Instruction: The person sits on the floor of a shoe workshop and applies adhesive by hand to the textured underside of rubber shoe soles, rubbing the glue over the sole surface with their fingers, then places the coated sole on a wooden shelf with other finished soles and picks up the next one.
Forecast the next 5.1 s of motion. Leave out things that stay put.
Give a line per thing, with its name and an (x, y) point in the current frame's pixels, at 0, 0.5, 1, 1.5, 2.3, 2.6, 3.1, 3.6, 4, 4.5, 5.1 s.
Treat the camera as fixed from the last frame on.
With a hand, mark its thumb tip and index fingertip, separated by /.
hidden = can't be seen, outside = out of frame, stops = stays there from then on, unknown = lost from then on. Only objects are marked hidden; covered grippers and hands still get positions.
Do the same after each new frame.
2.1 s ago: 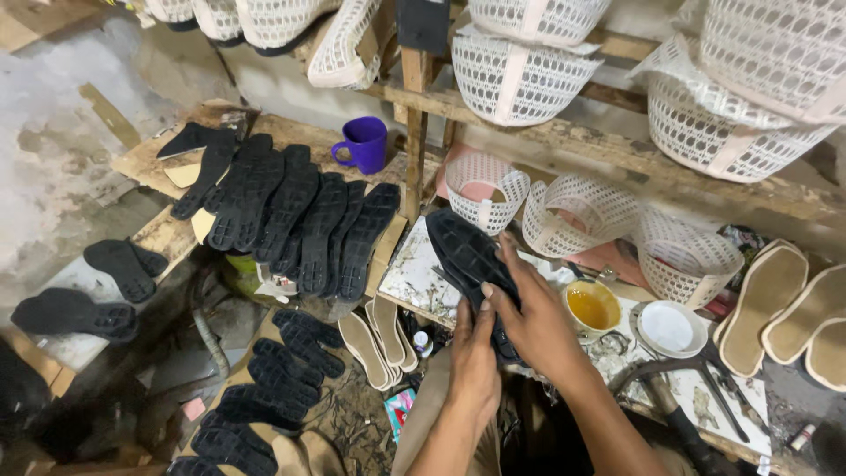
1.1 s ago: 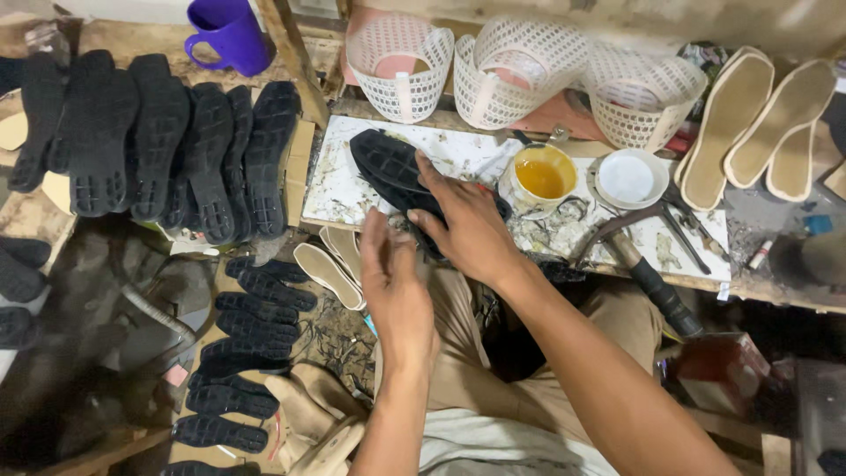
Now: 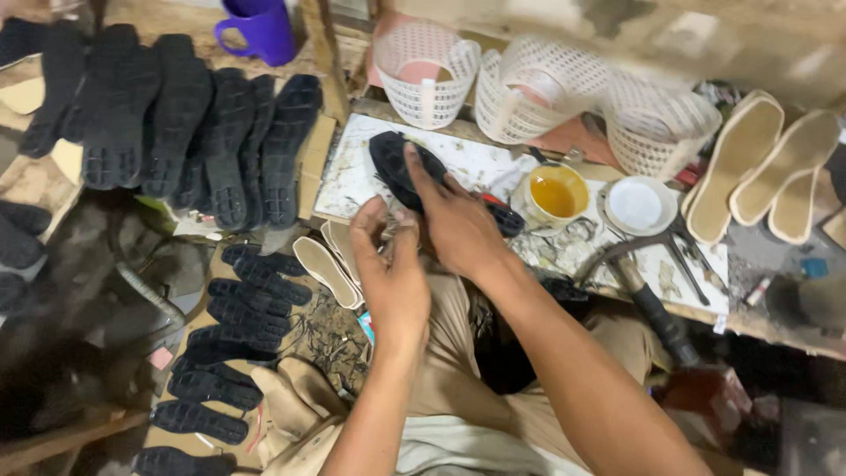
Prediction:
stack of black rubber soles: (426, 180) (400, 193) (405, 186) (399, 187) (386, 174) (389, 171) (378, 163) (386, 168) (388, 174) (407, 194) (364, 151)
black rubber sole: (8, 294) (8, 294) (8, 294) outside outside outside outside outside (10, 333) (217, 196) (414, 173)
black rubber sole: (16, 246) (16, 246) (16, 246) (16, 246) outside outside outside outside outside (28, 149) (427, 134)
black rubber sole: (29, 218) (29, 218) (29, 218) (29, 218) (21, 212) (1, 209) outside (44, 191) (108, 181) (215, 166) (442, 135)
left hand: (407, 226)/(381, 205) (160, 231)/(142, 219) outside outside outside (48, 210)/outside outside outside outside (109, 234)/(56, 221) (456, 217)/(417, 178)
right hand: (414, 216)/(412, 144) (393, 214)/(405, 142) (407, 207)/(418, 138) (403, 210)/(413, 146) (396, 211)/(401, 144) (399, 209)/(406, 145) (384, 206)/(395, 138) (389, 205)/(400, 157) (397, 195)/(398, 133) (409, 189)/(432, 86) (469, 178)/(502, 111)

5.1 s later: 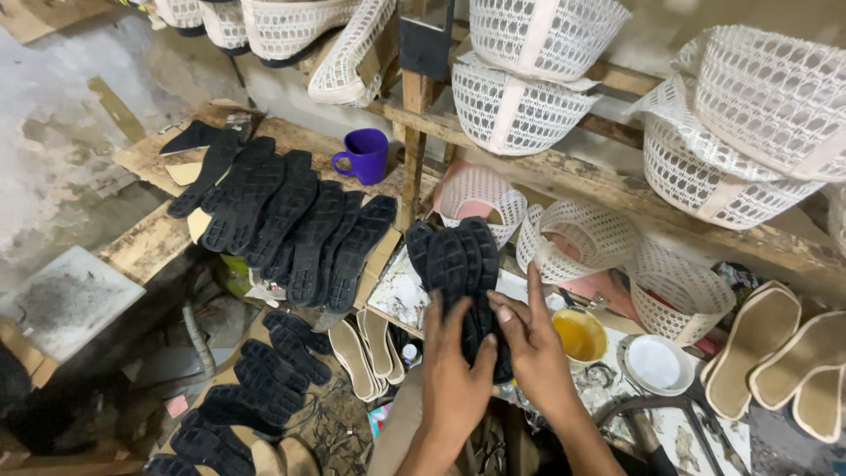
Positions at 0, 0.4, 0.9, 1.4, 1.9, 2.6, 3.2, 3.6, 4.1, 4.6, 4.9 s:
black rubber sole: (456, 288) (441, 289) (453, 297) (470, 283) (448, 315) (481, 348) (503, 373) (503, 374) (480, 351) (451, 330) (451, 330)
black rubber sole: (477, 271) (455, 271) (437, 279) (437, 321) (482, 290) stops
left hand: (489, 340)/(463, 301) (476, 348)/(450, 319) (452, 341)/(436, 311) (448, 328)/(436, 303) (459, 330)/(474, 327) (483, 359)/(482, 342) (497, 367)/(495, 352) (491, 362)/(496, 350) (482, 354)/(482, 336) (491, 361)/(442, 320) (493, 366)/(440, 319)
right hand: (504, 311)/(538, 264) (476, 328)/(499, 265) (459, 336)/(491, 277) (498, 317)/(530, 267) (544, 373)/(575, 311) (586, 356)/(590, 344) (558, 415)/(531, 384) (558, 417)/(530, 394) (560, 418)/(525, 392) (559, 438)/(524, 398) (540, 439)/(519, 399)

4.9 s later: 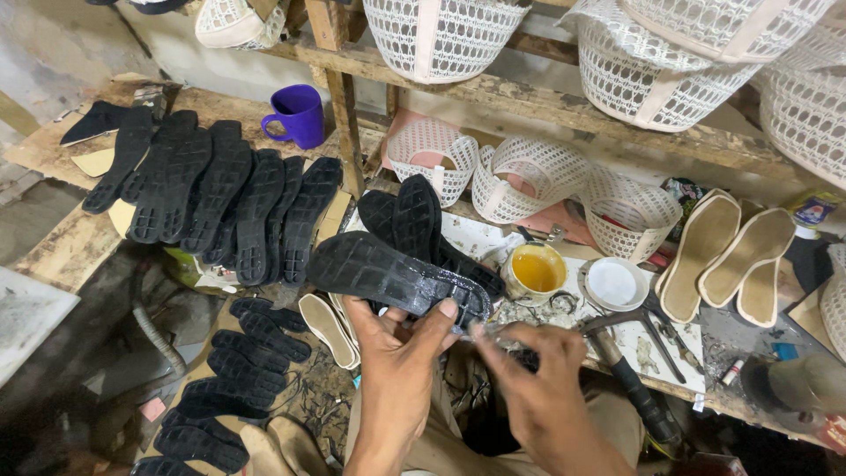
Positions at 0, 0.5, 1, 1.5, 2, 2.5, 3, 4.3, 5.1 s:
black rubber sole: (399, 279) (471, 275) (466, 337) (461, 331) (456, 355) (468, 356) (459, 339) (401, 291) (367, 277)
left hand: (447, 308)/(387, 271) (441, 322)/(397, 254) (471, 331)/(467, 292) (452, 304)/(445, 283) (459, 353)/(459, 311) (470, 352)/(474, 310) (461, 344)/(455, 289) (427, 311)/(373, 249) (418, 300)/(341, 250)
right hand: (505, 371)/(477, 336) (538, 350)/(526, 314) (537, 341)/(498, 337) (495, 358)/(506, 285) (531, 283)/(537, 279) (526, 330)/(496, 305) (526, 336)/(489, 321) (500, 344)/(469, 323) (486, 378)/(443, 346)

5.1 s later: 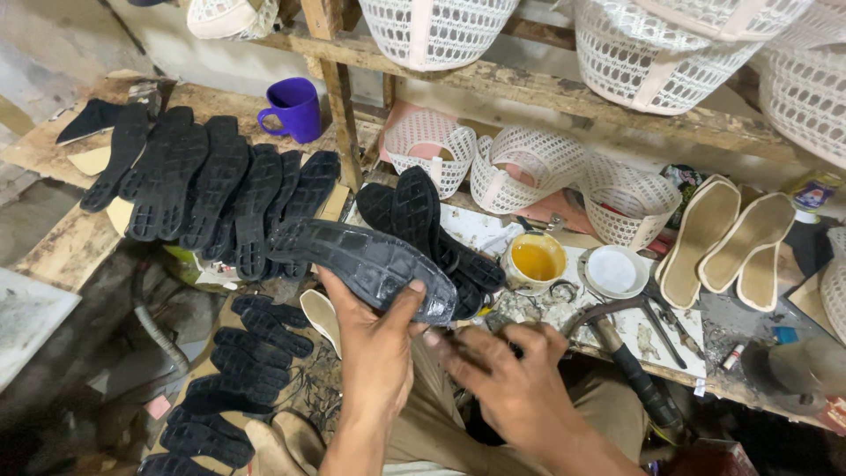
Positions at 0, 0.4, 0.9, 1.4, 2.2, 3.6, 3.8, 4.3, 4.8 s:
black rubber sole: (366, 267) (421, 287) (466, 318) (472, 328) (452, 314) (264, 337) (50, 387) outside outside
black rubber sole: (416, 214) (416, 214) (416, 214) (416, 214) (416, 214) (416, 214) (416, 214) (416, 214) (310, 244)
left hand: (418, 289)/(340, 241) (417, 290)/(384, 220) (457, 298)/(459, 261) (458, 301)/(459, 260) (446, 310)/(424, 264) (316, 298)/(316, 276) (178, 334)/(179, 321) outside (200, 318)/(187, 305)
right hand: (488, 365)/(444, 334) (521, 277)/(525, 257) (525, 301)/(513, 261) (527, 304)/(486, 296) (530, 294)/(541, 274) (517, 320)/(494, 304) (500, 318)/(480, 294) (477, 340)/(457, 306) (405, 323)/(395, 270)

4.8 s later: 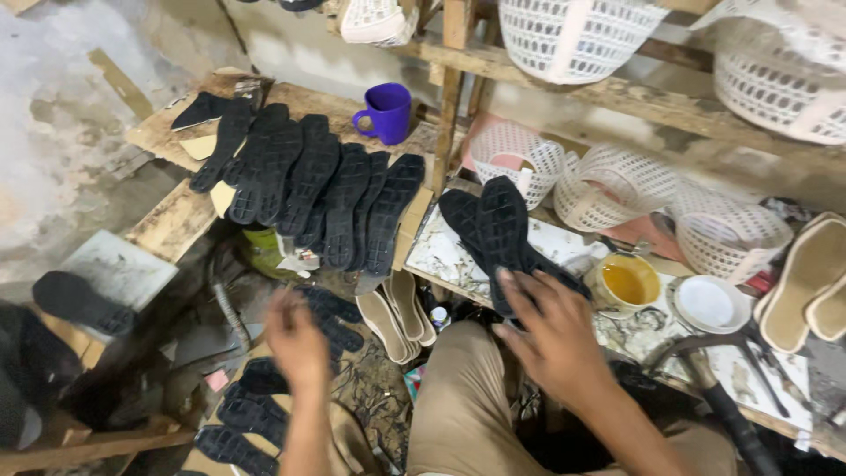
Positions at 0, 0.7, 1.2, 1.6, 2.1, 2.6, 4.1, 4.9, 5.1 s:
black rubber sole: (504, 241) (491, 318) (510, 335) (558, 333) (556, 324) (516, 294) (548, 369) (539, 356) (532, 358)
left hand: (297, 301)/(286, 288) (507, 324)/(508, 312) (523, 332)/(525, 310) (577, 323)/(584, 312) (575, 320)/(582, 301) (552, 299)/(522, 271) (565, 328)/(552, 288) (556, 368)/(522, 309) (551, 369)/(524, 311)
right hand: (506, 330)/(507, 276) (606, 314)/(619, 270) (644, 294)/(642, 293) (629, 350)/(607, 318) (633, 348)/(618, 326) (639, 373)/(613, 347) (643, 361)/(618, 347) (627, 293)/(629, 283) (651, 292)/(638, 297)

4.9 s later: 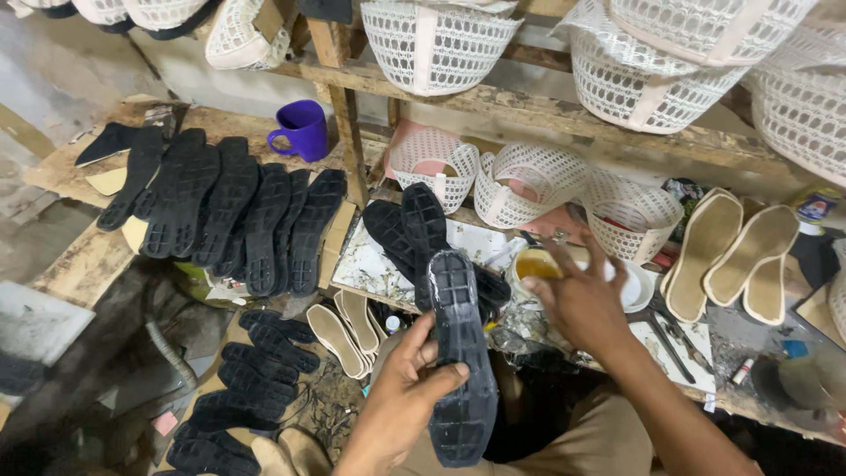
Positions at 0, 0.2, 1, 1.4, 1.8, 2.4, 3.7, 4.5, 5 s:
black rubber sole: (460, 357) (454, 359) (475, 354) (447, 327) (403, 303) (386, 291) (445, 343) (459, 329) (281, 329)
left hand: (458, 370)/(431, 315) (454, 371)/(434, 317) (473, 350)/(470, 304) (454, 329)/(447, 290) (434, 320)/(406, 269) (423, 306)/(374, 277) (441, 309)/(440, 270) (455, 332)/(442, 277) (262, 326)/(242, 310)
right hand: (529, 286)/(535, 277) (544, 285)/(538, 290) (540, 345)/(499, 328) (526, 339)/(488, 329) (519, 351)/(477, 342) (502, 372)/(461, 346) (521, 340)/(489, 319) (533, 352)/(489, 339) (548, 319)/(539, 286)

